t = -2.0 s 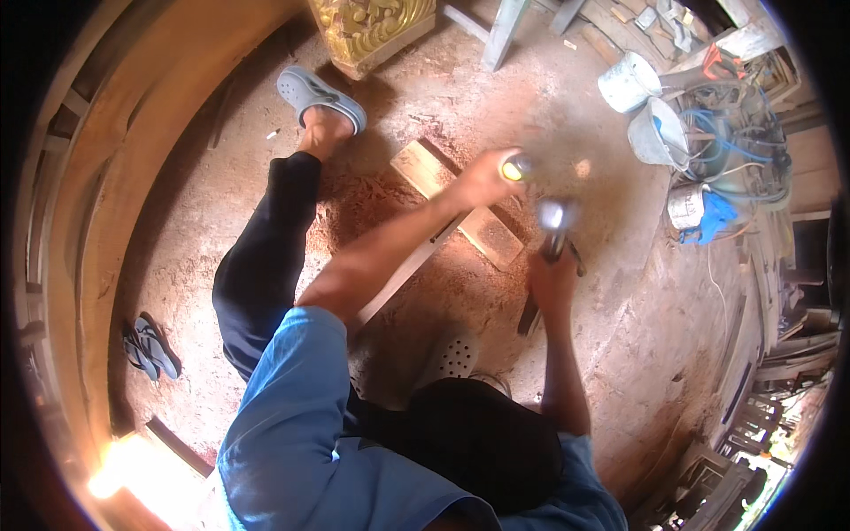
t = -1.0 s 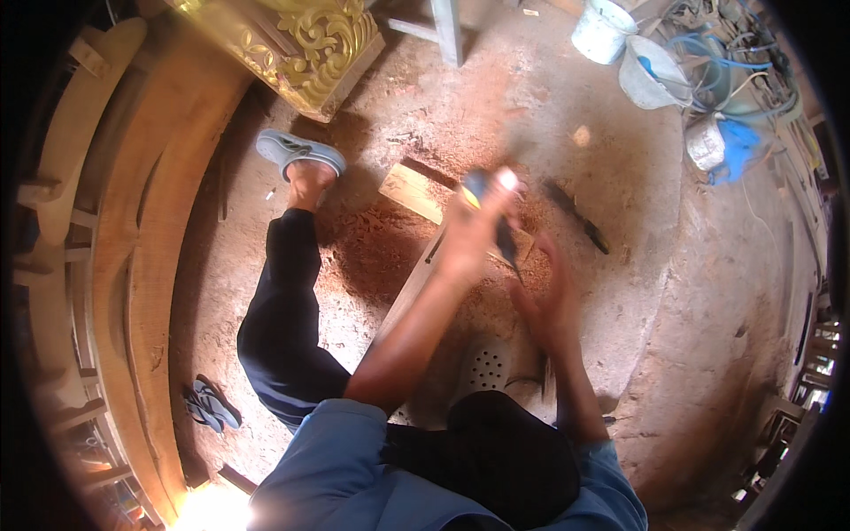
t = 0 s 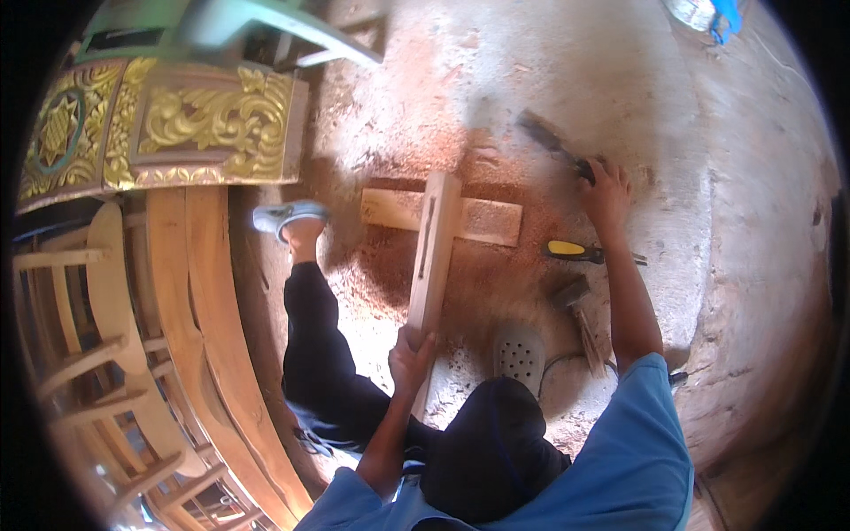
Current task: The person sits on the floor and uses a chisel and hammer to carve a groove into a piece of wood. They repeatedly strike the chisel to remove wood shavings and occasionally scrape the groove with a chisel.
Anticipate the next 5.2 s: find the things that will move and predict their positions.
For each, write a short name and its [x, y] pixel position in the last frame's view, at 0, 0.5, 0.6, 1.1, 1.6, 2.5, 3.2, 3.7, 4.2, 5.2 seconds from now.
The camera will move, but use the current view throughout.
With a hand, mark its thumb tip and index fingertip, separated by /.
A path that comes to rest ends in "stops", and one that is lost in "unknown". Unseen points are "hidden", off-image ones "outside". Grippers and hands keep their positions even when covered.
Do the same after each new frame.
short sledge hammer: [580, 312] [580, 312] [580, 312] [580, 312] [592, 308] [594, 306] [595, 306] [593, 304] [540, 244] [377, 207]
wide chisel with dark worn handle: [558, 147] [580, 169] [577, 183] [432, 333] [365, 331] [376, 217] [372, 223] [368, 222] [343, 220] [344, 215]
long wooden beam with groove: [425, 303] [430, 295] [428, 298] [444, 308] stops
left hand: [433, 335]/[414, 330] [436, 325]/[414, 314] [438, 325]/[413, 312] [529, 314]/[527, 274] [516, 300]/[495, 243] [508, 182]/[481, 169] [513, 200]/[475, 182] [507, 191]/[469, 173] [465, 159]/[432, 157] [456, 169]/[435, 153]
right hand: [586, 181]/[593, 159] [599, 189]/[606, 174] [602, 204]/[610, 187] [610, 274]/[609, 249] [594, 309]/[606, 295] [597, 312]/[607, 307] [597, 313]/[608, 309] [593, 316]/[607, 308] [588, 249]/[597, 229] [482, 190]/[485, 147]

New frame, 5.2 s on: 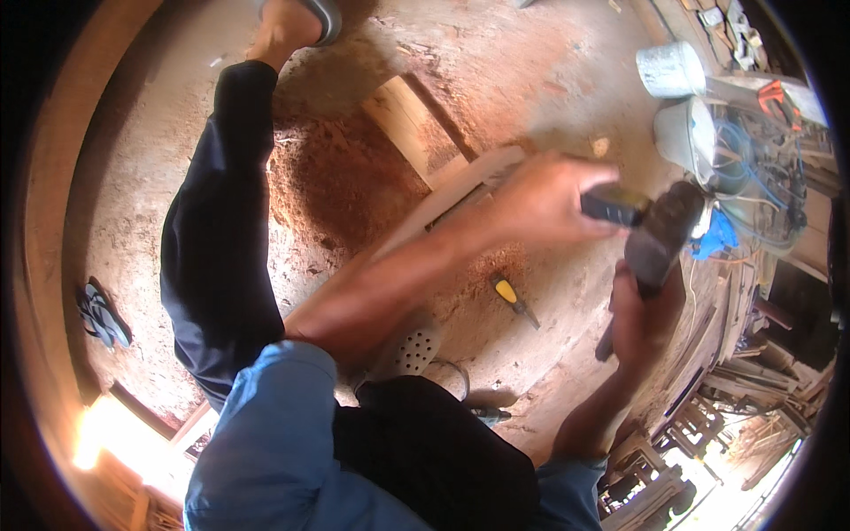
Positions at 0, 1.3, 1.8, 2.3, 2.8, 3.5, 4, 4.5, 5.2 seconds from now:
short sledge hammer: [651, 265] [756, 398] [730, 312] [571, 276] [466, 370] [469, 368] [468, 371] [503, 349] [671, 350]
wide chisel with dark worn handle: [591, 203] [581, 170] [559, 160] [551, 164] [560, 158] [670, 214] [616, 196] [611, 209] [606, 208]
left hand: [613, 232]/[608, 201] [581, 210]/[571, 188] [567, 205]/[570, 167] [556, 205]/[555, 175] [572, 198]/[558, 180] [664, 269]/[664, 221] [615, 246]/[603, 215] [608, 258]/[597, 225] [592, 251]/[594, 222]
right hand: [617, 267]/[636, 242] [762, 336]/[758, 338] [702, 281]/[707, 283] [548, 278]/[554, 268] [462, 382]/[468, 378] [464, 379]/[470, 374] [464, 380]/[470, 376] [488, 358]/[495, 358] [639, 312]/[645, 320]

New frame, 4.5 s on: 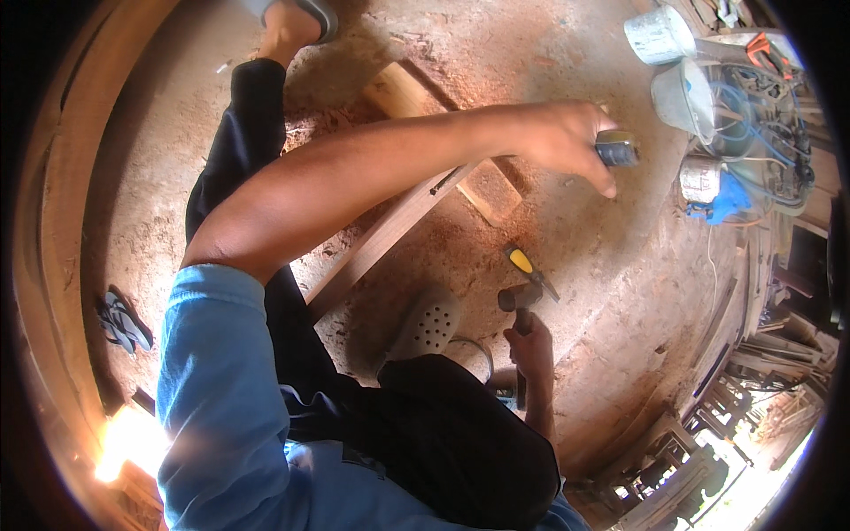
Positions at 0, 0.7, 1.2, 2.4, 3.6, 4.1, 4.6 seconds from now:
short sledge hammer: [523, 321] [689, 287] [752, 292] [553, 292] [540, 315] [748, 318] [733, 284]
wide chisel with dark worn handle: [606, 151] [602, 152] [583, 141] [576, 109] [601, 135] [597, 143] [577, 142]
left hand: [611, 198]/[595, 169] [594, 194]/[593, 169] [581, 184]/[578, 165] [584, 150]/[568, 135] [607, 173]/[593, 147] [597, 181]/[601, 153] [582, 181]/[573, 161]
right hand: [508, 332]/[516, 331] [650, 250]/[658, 259] [735, 224]/[734, 223] [534, 297]/[540, 298] [520, 320]/[527, 315] [742, 280]/[762, 288] [705, 248]/[708, 241]

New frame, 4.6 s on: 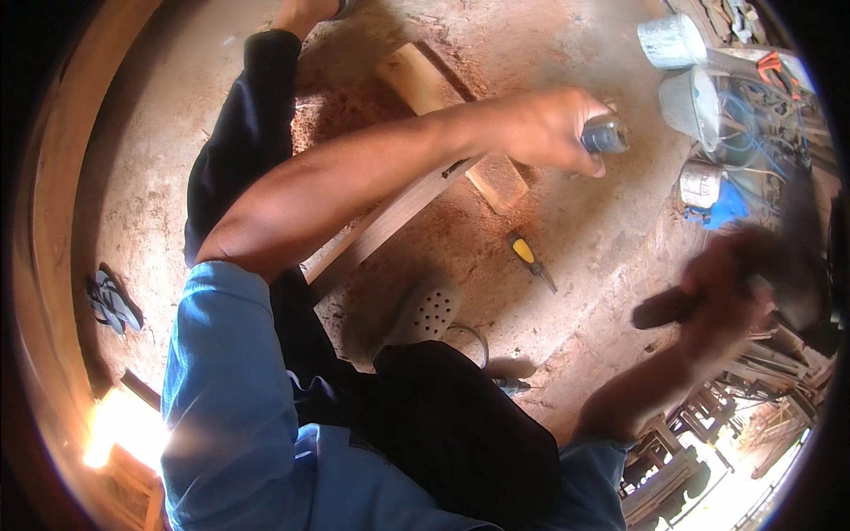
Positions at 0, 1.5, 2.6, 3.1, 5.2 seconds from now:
short sledge hammer: [737, 285] [589, 300] [739, 308] [745, 319] [602, 243]
wide chisel with dark worn handle: [595, 137] [614, 111] [600, 150] [574, 149] [563, 183]
left hand: [598, 175]/[590, 154] [613, 143]/[596, 133] [601, 183]/[591, 160] [574, 189]/[567, 171] [562, 224]/[566, 206]
right hand: [714, 249]/[716, 242] [561, 292]/[569, 289] [705, 264]/[720, 268] [718, 270]/[735, 249] [585, 263]/[597, 245]

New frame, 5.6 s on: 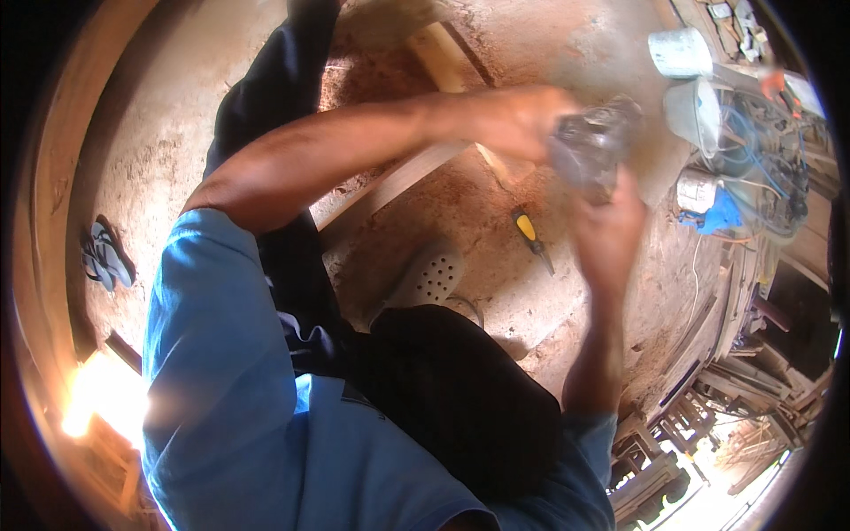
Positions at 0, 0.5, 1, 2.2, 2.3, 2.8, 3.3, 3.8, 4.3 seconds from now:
short sledge hammer: [595, 173] [715, 257] [602, 225] [728, 291] [687, 258] [746, 300] [749, 270] [590, 191] [485, 296]
wide chisel with dark worn handle: [567, 140] [557, 130] [532, 129] [584, 134] [578, 125] [576, 126] [551, 126] [545, 126] [576, 82]
left hand: [567, 174]/[566, 159] [556, 167]/[562, 148] [550, 165]/[542, 147] [588, 172]/[577, 151] [586, 168]/[576, 146] [584, 166]/[573, 146] [557, 165]/[550, 146] [548, 164]/[555, 139] [591, 109]/[562, 107]
right hand: [601, 187]/[608, 172] [637, 186]/[666, 155] [566, 220]/[579, 202] [688, 249]/[712, 250] [650, 230]/[676, 221] [715, 261]/[731, 263] [722, 249]/[725, 230] [565, 200]/[569, 189] [481, 310]/[486, 306]

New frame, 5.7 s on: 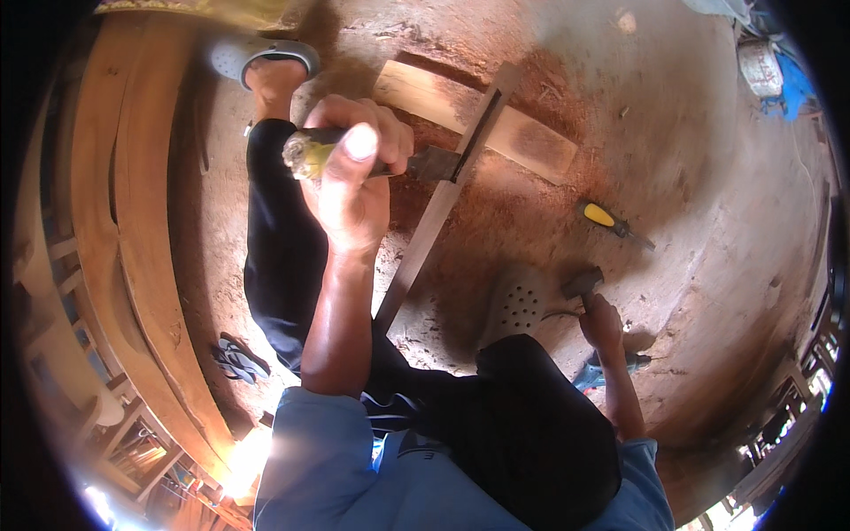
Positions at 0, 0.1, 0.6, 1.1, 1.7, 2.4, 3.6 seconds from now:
wide chisel with dark worn handle: [379, 161] [382, 158] [389, 163] [389, 165] stops
left hand: [353, 137]/[372, 139] [353, 140]/[370, 140] [336, 147]/[371, 145] [338, 150]/[374, 146] [338, 152]/[375, 147] [346, 155]/[373, 149] [340, 159]/[379, 153]

